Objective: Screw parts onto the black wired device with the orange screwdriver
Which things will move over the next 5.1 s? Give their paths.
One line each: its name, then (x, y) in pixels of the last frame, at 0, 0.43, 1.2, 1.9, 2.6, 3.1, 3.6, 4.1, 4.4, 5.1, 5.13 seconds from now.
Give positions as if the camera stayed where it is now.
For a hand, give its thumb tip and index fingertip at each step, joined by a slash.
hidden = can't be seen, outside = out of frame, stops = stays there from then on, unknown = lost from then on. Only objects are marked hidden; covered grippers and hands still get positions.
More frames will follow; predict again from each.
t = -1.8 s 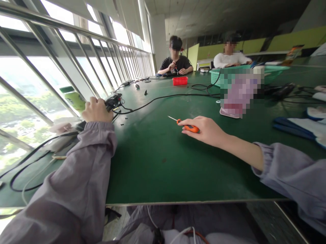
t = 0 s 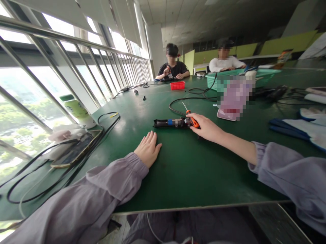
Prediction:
orange screwdriver: (192, 118) (190, 118) (183, 117) (187, 115) stops
black wired device: (173, 123) (173, 122) (167, 120) stops
left hand: (158, 143)/(156, 133) (170, 143)/(177, 136) (174, 134)/(177, 135) (172, 119)/(175, 117) (174, 116)/(178, 114) (176, 116)/(181, 114) (177, 116)/(181, 116) (178, 116)/(180, 116) (178, 117)/(181, 117) (183, 118)/(186, 117) (184, 118)/(186, 117)
right hand: (192, 127)/(186, 118) (190, 125)/(185, 118) (184, 123)/(180, 116) (187, 123)/(183, 114) (184, 122)/(182, 113) (184, 123)/(182, 113) stops

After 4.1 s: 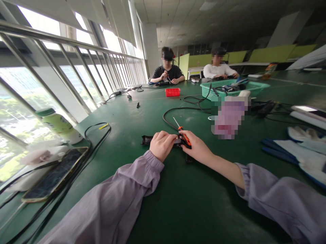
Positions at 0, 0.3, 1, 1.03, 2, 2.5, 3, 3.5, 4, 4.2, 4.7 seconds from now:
orange screwdriver: (183, 135) (183, 135) (183, 135) (183, 135) (183, 135) (183, 135) (183, 135) (183, 135) (183, 135) (184, 135) (194, 121)
left hand: (176, 138)/(177, 137) (176, 141)/(179, 140) (182, 141)/(184, 139) (182, 141)/(184, 139) (182, 138)/(183, 139) (182, 140)/(185, 140) (181, 139)/(183, 140) (182, 140)/(182, 139) (181, 140)/(183, 140) (182, 142)/(185, 142) (174, 143)/(169, 137)
right hand: (183, 145)/(179, 133) (183, 145)/(178, 134) (183, 146)/(178, 134) (183, 146)/(178, 134) (184, 146)/(178, 135) (184, 146)/(178, 135) (184, 146)/(178, 135) (184, 146)/(178, 136) (184, 146)/(178, 136) (185, 146)/(179, 134) (191, 120)/(189, 121)

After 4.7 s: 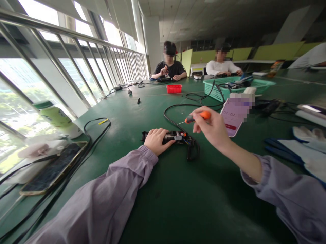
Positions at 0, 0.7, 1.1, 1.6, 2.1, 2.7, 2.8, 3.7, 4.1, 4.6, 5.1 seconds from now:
orange screwdriver: (196, 117) (192, 116) (191, 116) (189, 116) (182, 113) (186, 114) (184, 115) (183, 118) (183, 116) (184, 112) (182, 114)
right hand: (193, 116)/(191, 117) (188, 111)/(189, 118) (188, 111)/(188, 118) (188, 120)/(187, 111) (181, 113)/(180, 110) (183, 116)/(190, 119) (180, 114)/(191, 121) (177, 119)/(190, 126) (176, 116)/(184, 121) (182, 113)/(180, 108) (178, 115)/(188, 119)

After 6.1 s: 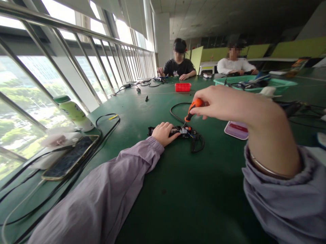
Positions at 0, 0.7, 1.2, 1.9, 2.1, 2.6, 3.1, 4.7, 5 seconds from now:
orange screwdriver: (193, 110) (197, 115) (197, 118) (193, 115) (196, 118) (195, 115) (196, 116) hidden (194, 114)
right hand: (193, 113)/(198, 115) (192, 110)/(210, 124) (191, 115)/(209, 126) (193, 123)/(200, 123) (191, 116)/(211, 125) (188, 108)/(196, 116) (192, 112)/(199, 118) unknown

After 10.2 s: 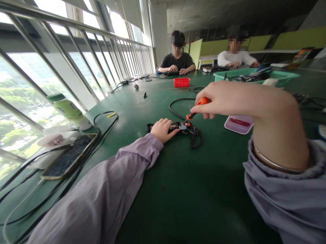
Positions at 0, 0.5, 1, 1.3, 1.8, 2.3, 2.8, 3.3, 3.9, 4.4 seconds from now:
right hand: (193, 112)/(201, 114) (188, 104)/(195, 113) (192, 108)/(196, 111) (193, 110)/(196, 109) (192, 112)/(195, 114) (196, 112)/(203, 116) (193, 108)/(192, 108) (196, 110)/(195, 106) (190, 106)/(199, 114) (193, 106)/(199, 110)

